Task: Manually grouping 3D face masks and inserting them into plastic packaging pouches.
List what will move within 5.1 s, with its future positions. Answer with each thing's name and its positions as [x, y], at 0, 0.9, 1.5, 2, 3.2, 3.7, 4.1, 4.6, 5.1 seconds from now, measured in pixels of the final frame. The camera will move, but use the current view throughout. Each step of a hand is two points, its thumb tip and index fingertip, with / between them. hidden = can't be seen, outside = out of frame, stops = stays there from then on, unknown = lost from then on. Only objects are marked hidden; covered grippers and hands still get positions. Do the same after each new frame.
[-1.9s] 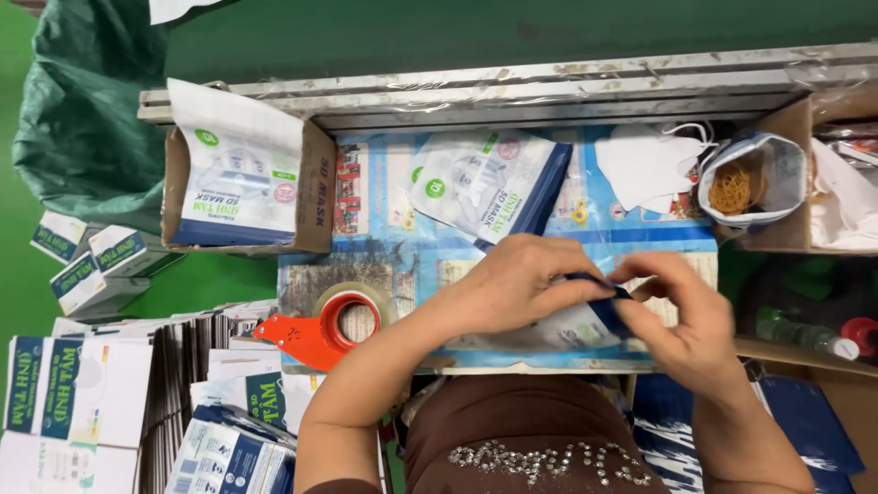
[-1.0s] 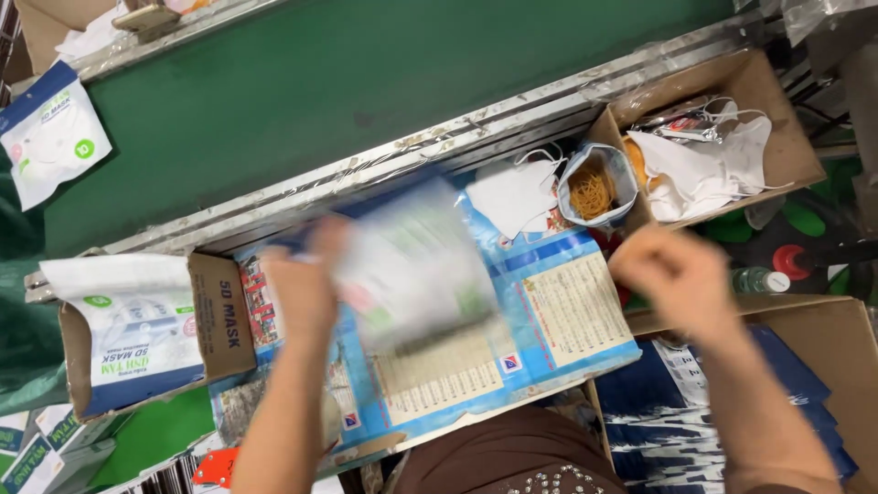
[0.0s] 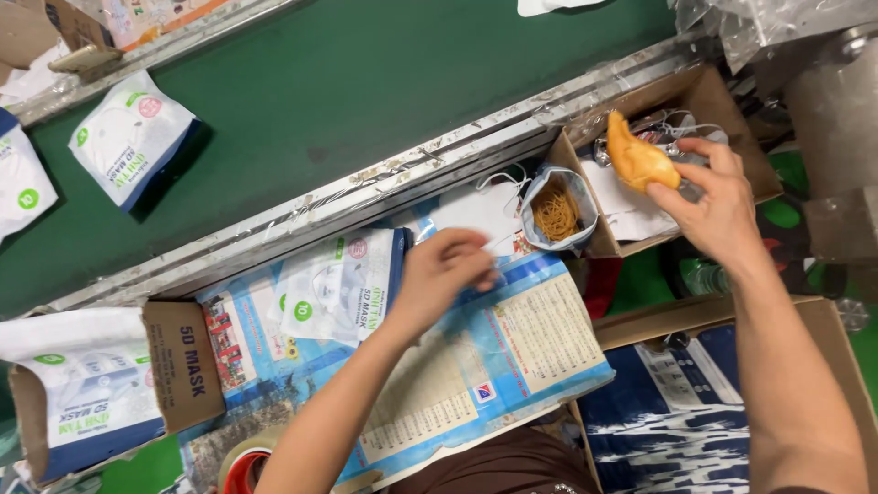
golden bread roll: [638, 156] [655, 170] [660, 168] [664, 169] [600, 153] stops
bunch of white face masks: [556, 5] [556, 5] [556, 5] [556, 5] [556, 5] outside outside [59, 313] [189, 493]
left hand: [485, 255]/[488, 239] [656, 185]/[659, 155] [656, 178]/[666, 164] [659, 176]/[670, 159] [451, 41]/[423, 22] [457, 19]/[384, 24] [442, 19]/[414, 16] [320, 233]/[281, 198] [343, 438]/[306, 381]
right hand: [648, 197]/[660, 168] [662, 178]/[664, 147] [684, 148]/[681, 144] [713, 146]/[706, 150] unknown

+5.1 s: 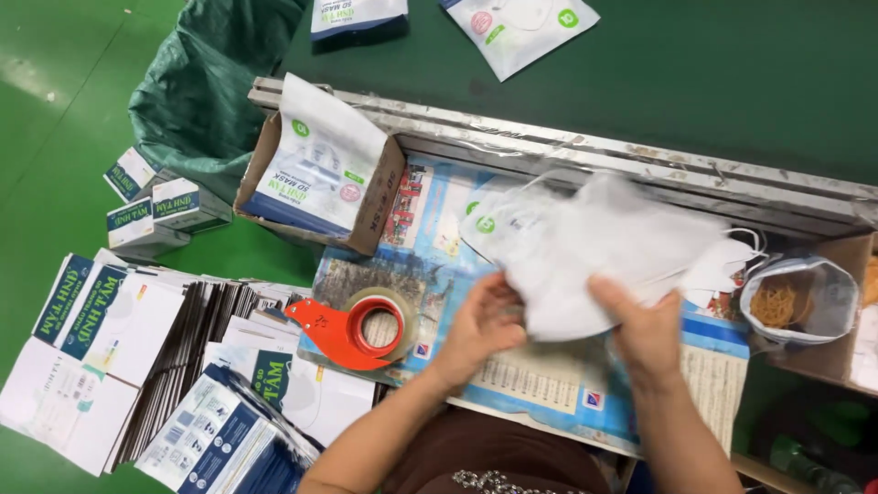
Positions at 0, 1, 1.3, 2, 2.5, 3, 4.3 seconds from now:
bunch of white face masks: [604, 258] [545, 368] [561, 401] [667, 284] [667, 286] [658, 281] [635, 293]
white and blue mask pouch: [491, 220] [491, 220] [491, 220] [491, 220] [505, 196] [444, 215] [595, 314]
left hand: [523, 328]/[510, 268] [538, 398]/[553, 355] [545, 391]/[565, 362] [577, 251]/[572, 244] [586, 234]/[586, 229] [588, 250]/[581, 246] [619, 308]/[637, 292]
right hand: [594, 283]/[617, 238] [569, 382]/[571, 347] [570, 383]/[576, 334] [619, 294]/[629, 277] [627, 294]/[658, 269] [613, 293]/[616, 269] [647, 327]/[645, 313]

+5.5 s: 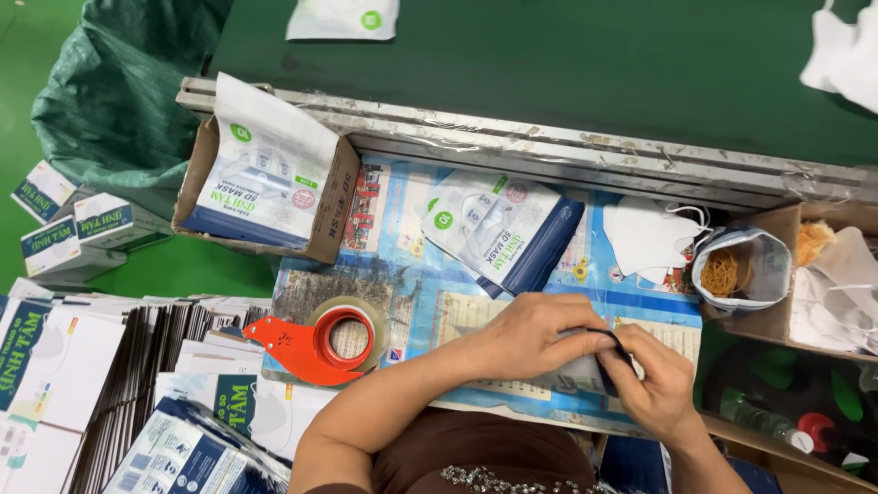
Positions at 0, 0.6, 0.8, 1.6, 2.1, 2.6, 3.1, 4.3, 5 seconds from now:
white and blue mask pouch: [583, 360] [571, 333] [560, 341] outside stops
bunch of white face masks: [844, 55] [844, 55] [844, 55] [844, 55] outside [493, 318] [509, 357] [627, 255] [574, 283]
white and blue mask pouch: [502, 229] [502, 229] [502, 229] [502, 229] [502, 229] [502, 229] [502, 229] [480, 218] [501, 216]
left hand: [599, 343]/[604, 331] [582, 319]/[569, 307] [576, 316]/[570, 306] [438, 170]/[438, 162] [479, 242]/[467, 216] [504, 338]/[505, 302] [508, 370]/[515, 339] [518, 248]/[517, 240] [507, 253]/[503, 245]
right hand: [603, 350]/[606, 340] [597, 360]/[600, 352] [608, 354]/[610, 352] [634, 72]/[696, 4] [689, 46]/outside [519, 354]/[526, 295] [536, 369]/[537, 329] [579, 286]/[575, 274] [531, 297]/[534, 279]

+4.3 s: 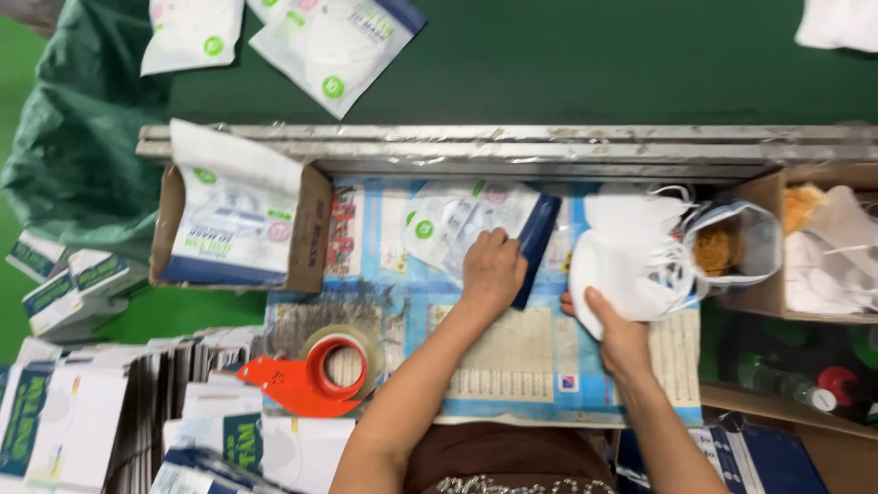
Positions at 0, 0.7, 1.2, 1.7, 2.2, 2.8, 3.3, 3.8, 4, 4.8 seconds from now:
bunch of white face masks: [631, 272] [576, 303] [562, 362] hidden hidden hidden hidden hidden hidden hidden
white and blue mask pouch: [480, 231] [499, 232] [511, 268] [588, 313] [585, 363] [560, 365] [582, 345] [332, 74] [287, 31] [287, 31]
left hand: [522, 260]/[519, 251] [507, 272]/[502, 266] [568, 345]/[548, 304] [600, 371]/[594, 311] [603, 356]/[598, 334] [585, 341]/[578, 328] [582, 310]/[569, 294] [402, 172]/[405, 166] [574, 307]/[575, 302] [593, 340]/[591, 336]
right hand: [589, 294]/[584, 280] [539, 310]/[541, 290] [557, 330]/[570, 302] [605, 349]/[591, 330] [626, 349]/[635, 315] [609, 373]/[607, 361] [646, 345]/[643, 336] [646, 127]/[646, 128] [618, 94]/[625, 91] [614, 96]/[616, 94]

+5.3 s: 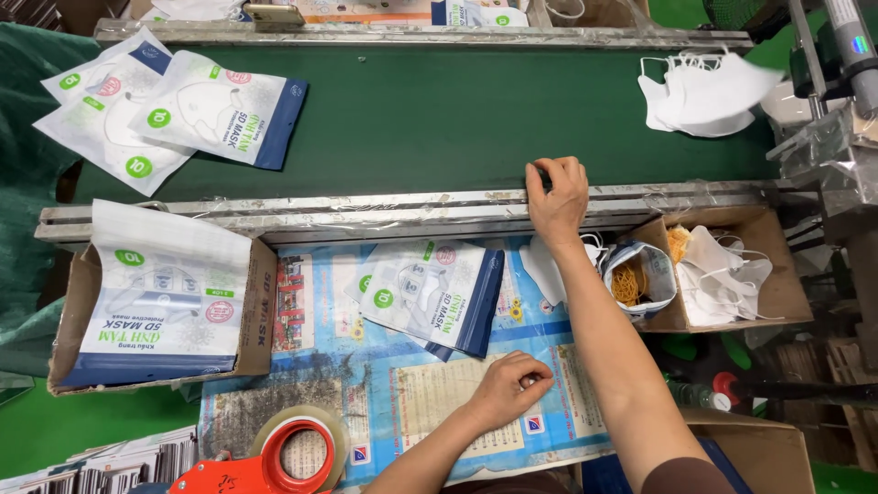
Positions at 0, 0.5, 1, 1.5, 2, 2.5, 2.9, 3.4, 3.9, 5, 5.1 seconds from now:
bunch of white face masks: [697, 96] [697, 96] [697, 96] [603, 79] [560, 296] [507, 374] [486, 379] [555, 457] [593, 311] [565, 326] [576, 346]
white and blue mask pouch: [432, 295] [432, 295] [432, 295] [432, 295] [432, 295] [432, 295] [432, 295] [432, 295] [432, 295] [450, 284] [453, 283]
left hand: [550, 384]/[547, 381] [549, 384]/[547, 381] [550, 383]/[548, 379] [551, 379]/[548, 376] [507, 362]/[490, 318] [487, 408]/[485, 363] [488, 425]/[476, 380] [521, 457]/[535, 433] [481, 296]/[477, 291] [478, 319]/[478, 316] [496, 340]/[498, 333]
right hand: [531, 168]/[536, 167] [530, 170]/[536, 168] [517, 172]/[524, 129] [580, 118]/[594, 91] [582, 324]/[578, 295] [526, 406]/[518, 369] [509, 416]/[507, 372] [523, 435]/[500, 379] [545, 327]/[538, 310] [510, 343]/[503, 323] [512, 351]/[507, 329]

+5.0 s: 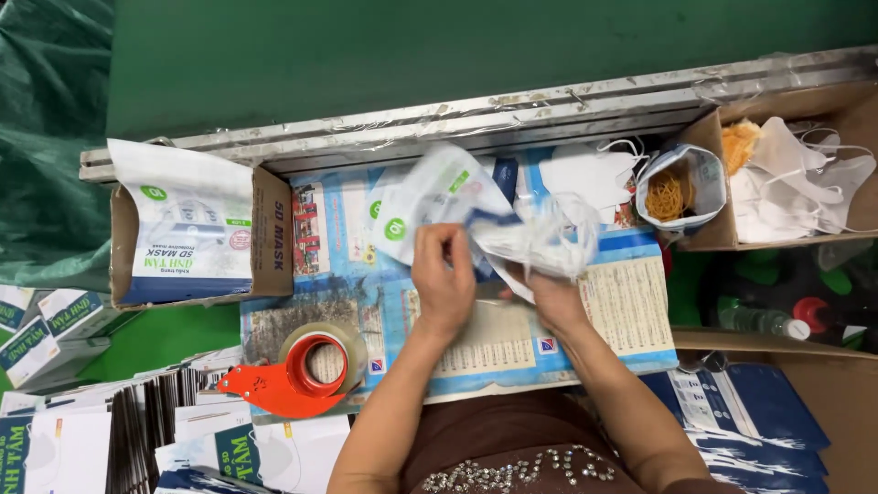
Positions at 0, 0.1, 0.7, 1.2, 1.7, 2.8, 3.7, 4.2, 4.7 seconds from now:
bunch of white face masks: [539, 244] [550, 264] [538, 313] hidden hidden hidden hidden hidden hidden
white and blue mask pouch: [446, 206] [445, 204] [490, 268] [565, 325] [564, 331] [561, 277] [194, 19] stops
left hand: [468, 240]/[467, 237] [482, 261]/[482, 253] [539, 328]/[524, 296] [556, 330]/[555, 295] [553, 322]/[549, 312] [509, 264]/[505, 257] [555, 315]/[553, 313] [553, 305]/[551, 300] [570, 297]/[567, 295]
right hand: [516, 265]/[513, 245] [517, 273]/[516, 251] [542, 315]/[535, 281] [552, 338]/[553, 316] [562, 325]/[563, 311] [631, 284]/[625, 275] [533, 58]/[535, 56] [542, 65]/[548, 42] [539, 51]/[559, 19]

